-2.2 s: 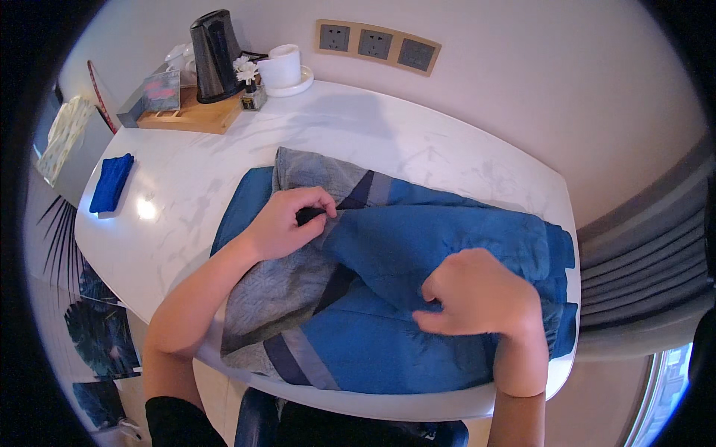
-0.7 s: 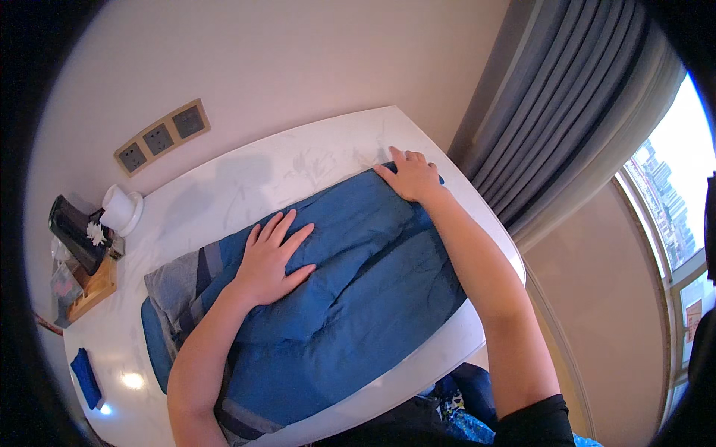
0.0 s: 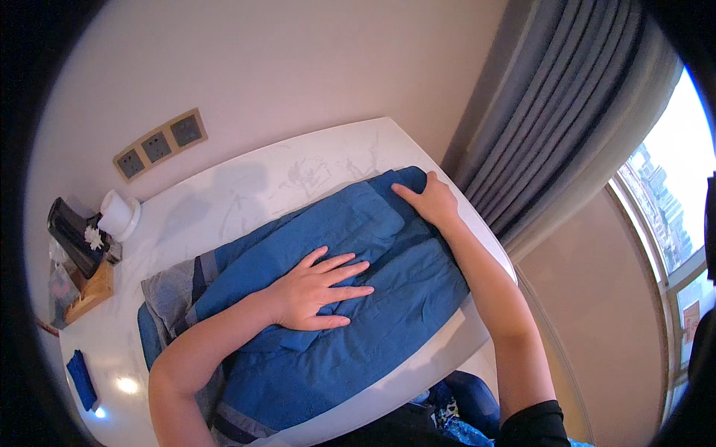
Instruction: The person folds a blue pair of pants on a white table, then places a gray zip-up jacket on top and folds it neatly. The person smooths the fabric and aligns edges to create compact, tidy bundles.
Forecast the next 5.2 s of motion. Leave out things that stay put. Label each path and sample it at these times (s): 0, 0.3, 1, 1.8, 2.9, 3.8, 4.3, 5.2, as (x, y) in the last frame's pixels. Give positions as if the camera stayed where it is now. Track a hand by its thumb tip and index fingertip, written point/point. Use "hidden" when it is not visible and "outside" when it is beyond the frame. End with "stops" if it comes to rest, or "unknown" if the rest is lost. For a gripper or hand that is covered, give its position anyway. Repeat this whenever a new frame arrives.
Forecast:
blue and gray zip-up jacket: (308, 302) (306, 300) (297, 332) (306, 330) (279, 318) (279, 319) (276, 324) (299, 309)
left hand: (348, 322)/(371, 292) (351, 320)/(373, 292) (352, 317)/(358, 278) (347, 324)/(353, 281) (256, 204)/(269, 199) (268, 221)/(276, 202) (288, 258)/(295, 219) (234, 320)/(214, 275)
right hand: (393, 189)/(428, 183) (407, 164)/(428, 166) (294, 266)/(293, 249) (434, 320)/(435, 307) (384, 362)/(360, 332) (365, 388)/(344, 360) (374, 365)/(340, 342) (366, 239)/(337, 202)

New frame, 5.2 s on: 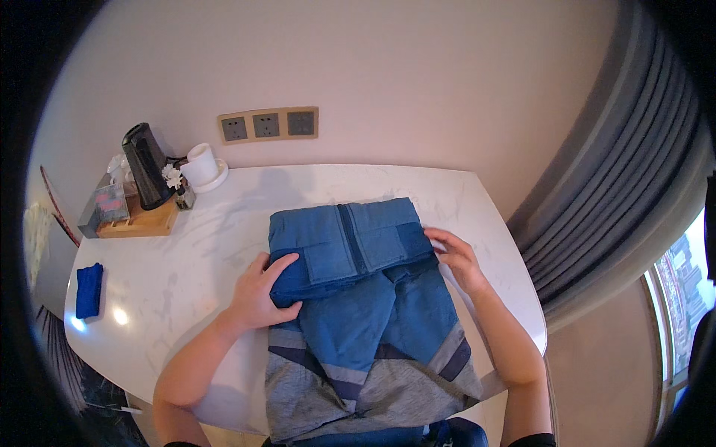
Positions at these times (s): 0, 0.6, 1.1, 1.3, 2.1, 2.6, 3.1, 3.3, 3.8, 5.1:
left hand: (293, 304)/(293, 257) (290, 271)/(293, 244) (334, 224)/(333, 206) (346, 237)/(341, 209) (378, 276)/(387, 245) (328, 216)/(336, 209) (322, 223)/(336, 216) (319, 218)/(329, 216) (315, 214)/(328, 211) (372, 239)/(385, 207)
right hand: (434, 271)/(421, 233) (413, 259)/(399, 240) (359, 221)/(364, 206) (352, 232)/(360, 209) (412, 215)/(403, 210) (396, 216)/(395, 204) (395, 211)/(387, 198) (401, 207)/(397, 196) (403, 207)/(397, 201) (404, 240)/(386, 203)

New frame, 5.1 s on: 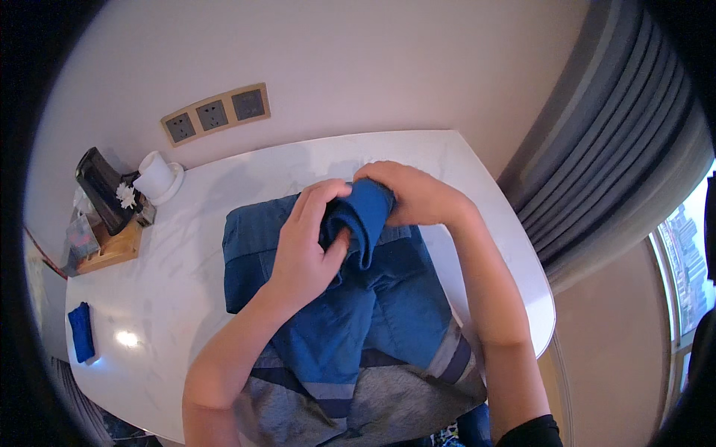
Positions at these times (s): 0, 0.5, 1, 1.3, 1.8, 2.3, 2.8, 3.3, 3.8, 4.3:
blue and gray zip-up jacket: (349, 311) (345, 312) (348, 308) (348, 310) (346, 311) (337, 314) (327, 314) stops
left hand: (340, 231)/(347, 190) (385, 230)/(374, 175) (369, 222)/(372, 188) (389, 272)/(409, 236) (375, 272)/(390, 258) (392, 279)/(410, 250) (363, 258)/(362, 232) (289, 248)/(276, 212) (297, 265)/(268, 217) (331, 301)/(338, 260)
right hand: (382, 221)/(354, 181) (379, 212)/(360, 183) (389, 192)/(385, 180) (390, 187)/(384, 182) (393, 181)/(384, 179) (406, 178)/(393, 155) (325, 242)/(322, 200) (345, 224)/(350, 188) (353, 217)/(383, 180) (354, 219)/(369, 183)

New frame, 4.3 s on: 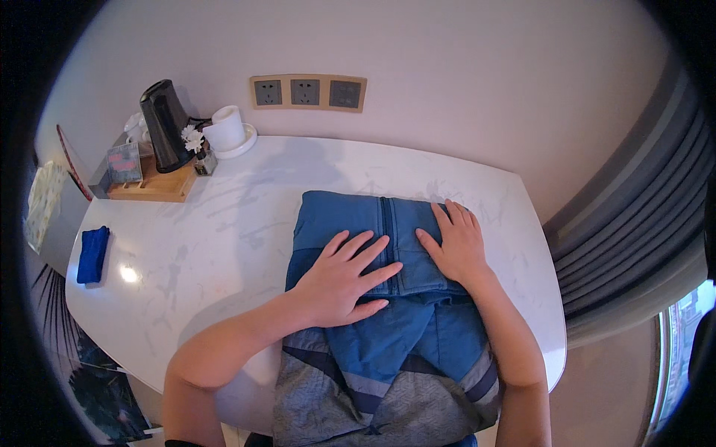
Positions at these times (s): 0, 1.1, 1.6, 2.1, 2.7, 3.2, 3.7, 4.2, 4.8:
left hand: (382, 302)/(401, 266) (403, 331)/(410, 290) (398, 312)/(401, 268) (352, 284)/(355, 251) (323, 281)/(349, 242) (316, 286)/(360, 246) (334, 277)/(342, 246) (366, 285)/(381, 243) (361, 286)/(380, 249)
right hand: (419, 232)/(438, 203) (404, 267)/(389, 238) (401, 248)/(389, 222) (433, 270)/(429, 229) (437, 282)/(426, 247) (440, 295)/(425, 255) (440, 277)/(436, 252) (408, 241)/(419, 205) (406, 242)/(419, 209)

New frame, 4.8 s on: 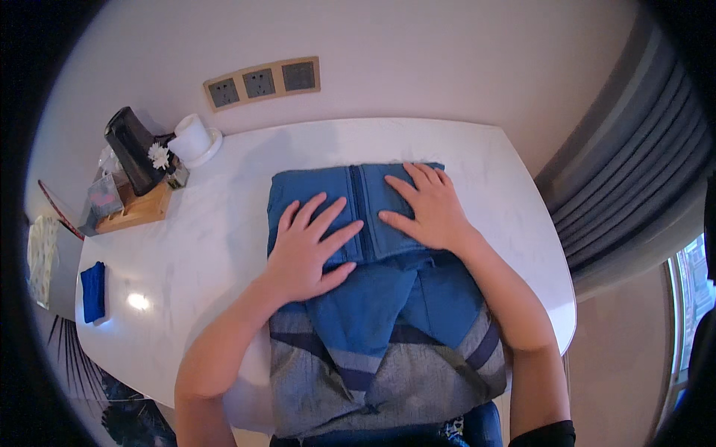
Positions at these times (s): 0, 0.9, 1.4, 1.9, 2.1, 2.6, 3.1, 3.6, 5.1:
blue and gray zip-up jacket: (375, 288) (376, 297) (376, 293) (375, 290) (376, 291) (373, 295) (371, 289) (378, 304) (388, 247)
left hand: (346, 266)/(358, 225) outside/(374, 411) (275, 421)/(302, 382) (292, 407)/(343, 383) (298, 421)/(339, 409) (309, 415)/(366, 389) (311, 364)/(334, 350) outside/(361, 406) (320, 184)/(313, 187)
right hand: (386, 213)/(395, 176) (448, 335)/(433, 296) (495, 335)/(476, 317) (484, 370)/(471, 334) (476, 394)/(468, 349) (464, 363)/(448, 344) (458, 344)/(451, 314) (476, 369)/(456, 349) (477, 217)/(489, 202)

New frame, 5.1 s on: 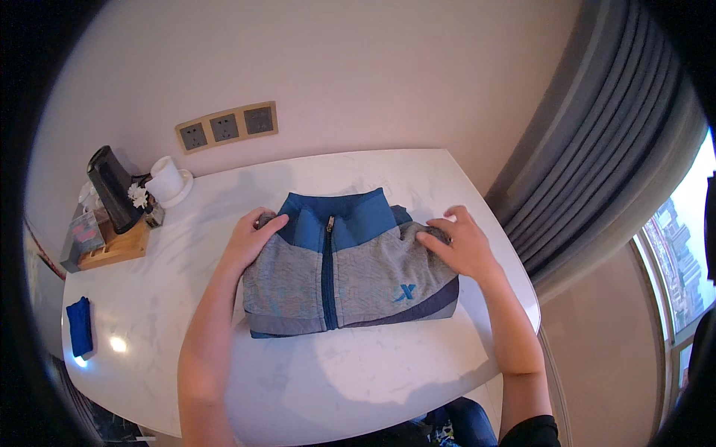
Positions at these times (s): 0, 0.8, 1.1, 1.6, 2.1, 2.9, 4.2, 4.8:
blue and gray zip-up jacket: (347, 268) (342, 263) (344, 271) (342, 266) (345, 301) (337, 339) (336, 342) (327, 336)
left hand: (284, 218)/(278, 222) (267, 218)/(278, 212) (272, 224)/(279, 220) (275, 219)/(271, 225) (271, 255)/(263, 266) (378, 400)/(401, 354) (252, 308)/(259, 285) (242, 334)/(255, 273)
right hand: (424, 234)/(436, 219) (437, 205)/(429, 201) (419, 242)/(426, 243) (419, 231)/(421, 199) (429, 270)/(418, 241) (359, 298)/(351, 265) (359, 286)/(365, 262) (413, 268)/(421, 259)

